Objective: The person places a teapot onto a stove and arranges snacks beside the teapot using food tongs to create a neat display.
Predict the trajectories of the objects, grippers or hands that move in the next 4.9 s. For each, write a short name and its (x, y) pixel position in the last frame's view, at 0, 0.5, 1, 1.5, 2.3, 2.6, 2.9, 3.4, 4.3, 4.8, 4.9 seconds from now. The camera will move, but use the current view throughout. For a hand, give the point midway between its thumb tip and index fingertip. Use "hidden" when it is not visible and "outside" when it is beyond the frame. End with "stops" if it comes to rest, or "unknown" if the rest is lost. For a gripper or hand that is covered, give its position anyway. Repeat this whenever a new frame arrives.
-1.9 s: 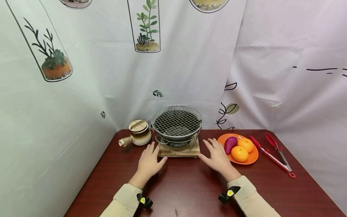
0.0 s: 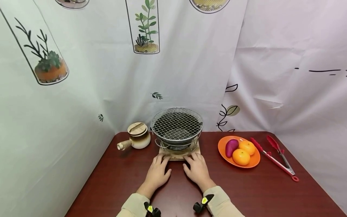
left hand: (167, 165) (168, 165) (158, 161) (139, 151) (122, 142) (122, 140) (123, 140) (125, 141) (127, 145) stops

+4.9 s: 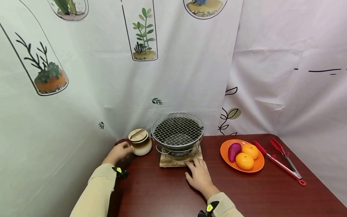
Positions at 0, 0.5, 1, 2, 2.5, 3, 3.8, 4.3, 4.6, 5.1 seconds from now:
ceramic teapot with wooden lid: (140, 142) (140, 142) (140, 142) (139, 140) (136, 136) (135, 131) (133, 125) (131, 121) (131, 119) (130, 117)
left hand: (127, 152) (127, 151) (127, 152) (126, 150) (124, 146) (122, 140) (119, 134) (117, 130) (116, 127) (116, 125)

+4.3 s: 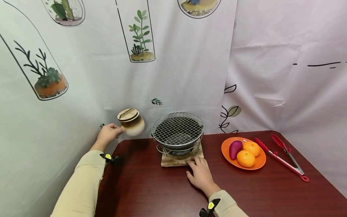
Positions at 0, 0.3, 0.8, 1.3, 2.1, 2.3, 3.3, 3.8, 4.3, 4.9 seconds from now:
ceramic teapot with wooden lid: (131, 122) (131, 120) (130, 118) (132, 115) (138, 110) (141, 108) (153, 105) (160, 105) (167, 105) (170, 107)
left hand: (118, 131) (117, 129) (116, 126) (118, 123) (125, 118) (127, 117) (139, 112) (146, 111) (153, 111) (157, 114)

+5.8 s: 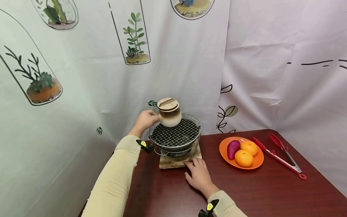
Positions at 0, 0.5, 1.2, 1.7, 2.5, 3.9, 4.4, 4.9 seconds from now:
left hand: (156, 119) (156, 119) (156, 116) (145, 114) (136, 125) (158, 161) (170, 166) (178, 167)

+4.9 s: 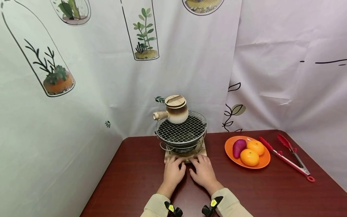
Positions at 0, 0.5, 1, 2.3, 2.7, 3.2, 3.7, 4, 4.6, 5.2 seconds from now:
right hand: (188, 166) (188, 166) (188, 167) (226, 167) (247, 166) (271, 156) (291, 154) (293, 155) (292, 160) (294, 159)

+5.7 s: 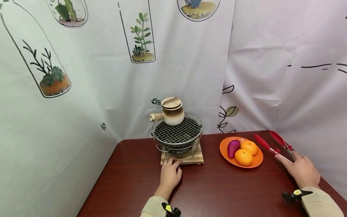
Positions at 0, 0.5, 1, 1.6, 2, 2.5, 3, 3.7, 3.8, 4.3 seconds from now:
red and steel food tongs: (284, 154) (284, 153) (282, 153) (278, 156) (276, 156) (274, 157) (273, 157) (273, 152) (273, 150) (269, 144)
orange mandarin: (249, 148) (249, 148) (249, 148) (249, 148) (249, 148) (249, 148) (249, 147) (250, 141) (249, 140) (246, 134)
right hand: (289, 156) (289, 154) (288, 156) (283, 159) (280, 159) (277, 161) (277, 160) (277, 155) (277, 154) (273, 147)

